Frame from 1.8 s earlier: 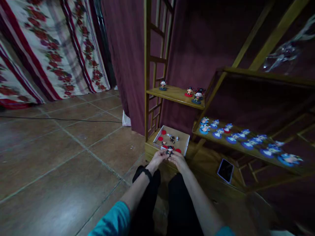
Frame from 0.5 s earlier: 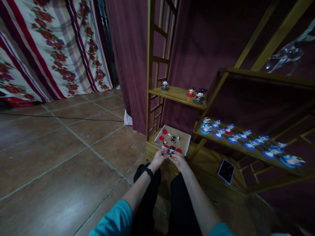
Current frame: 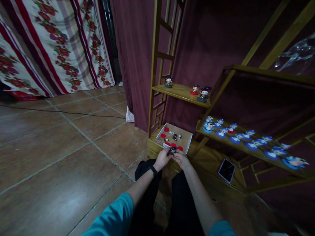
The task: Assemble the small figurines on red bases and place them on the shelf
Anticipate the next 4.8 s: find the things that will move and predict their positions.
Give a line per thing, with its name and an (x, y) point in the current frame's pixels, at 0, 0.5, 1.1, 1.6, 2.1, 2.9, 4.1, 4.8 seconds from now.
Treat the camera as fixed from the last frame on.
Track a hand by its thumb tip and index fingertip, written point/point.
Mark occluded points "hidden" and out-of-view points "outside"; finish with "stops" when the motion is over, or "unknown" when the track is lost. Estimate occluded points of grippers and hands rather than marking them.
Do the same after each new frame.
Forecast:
left hand: (172, 157)/(174, 152) (172, 158)/(172, 151) (170, 155)/(171, 149) (170, 155)/(171, 149) (170, 156)/(171, 150) (171, 156)/(171, 150) (170, 150)/(170, 148) (171, 151)/(170, 148)

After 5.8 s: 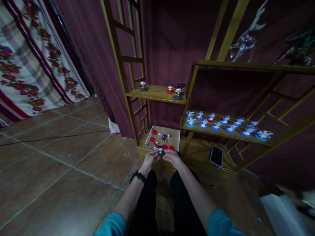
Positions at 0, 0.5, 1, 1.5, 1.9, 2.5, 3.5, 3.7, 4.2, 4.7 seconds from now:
left hand: (159, 154)/(159, 151) (160, 155)/(159, 151) (163, 158)/(160, 153) (164, 157)/(159, 152) (165, 158)/(162, 151) (165, 158)/(161, 152) (164, 156)/(162, 151) stops

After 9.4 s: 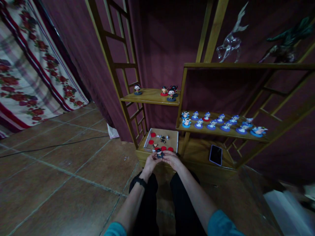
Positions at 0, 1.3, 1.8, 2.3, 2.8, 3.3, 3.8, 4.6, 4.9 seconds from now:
small black-haired figurine with a dark base: (159, 153) (160, 153) (160, 154) (160, 156) (161, 156) (161, 156) (163, 157) stops

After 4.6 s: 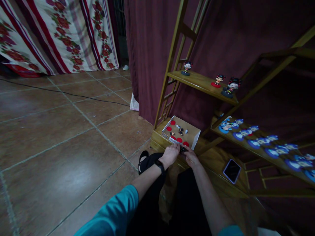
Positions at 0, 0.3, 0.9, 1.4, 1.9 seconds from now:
small black-haired figurine with a dark base: (183, 150) (183, 149) (178, 146) (179, 145) (181, 151)
left hand: (179, 152)/(180, 147) (179, 153)/(181, 147) (178, 152)/(179, 147) (180, 152)/(180, 146) (185, 160)/(182, 152)
right hand: (182, 153)/(182, 145) (182, 153)/(182, 146) (181, 151)/(181, 146) (183, 151)/(184, 146) (188, 160)/(187, 154)

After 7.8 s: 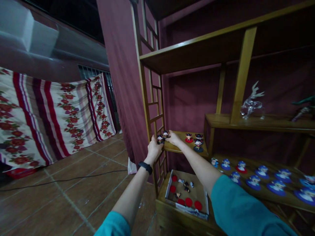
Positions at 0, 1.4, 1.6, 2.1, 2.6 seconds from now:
left hand: (162, 144)/(155, 135) (163, 176)/(160, 166) (169, 194)/(169, 186) (178, 186)/(178, 182) (176, 179)/(175, 178)

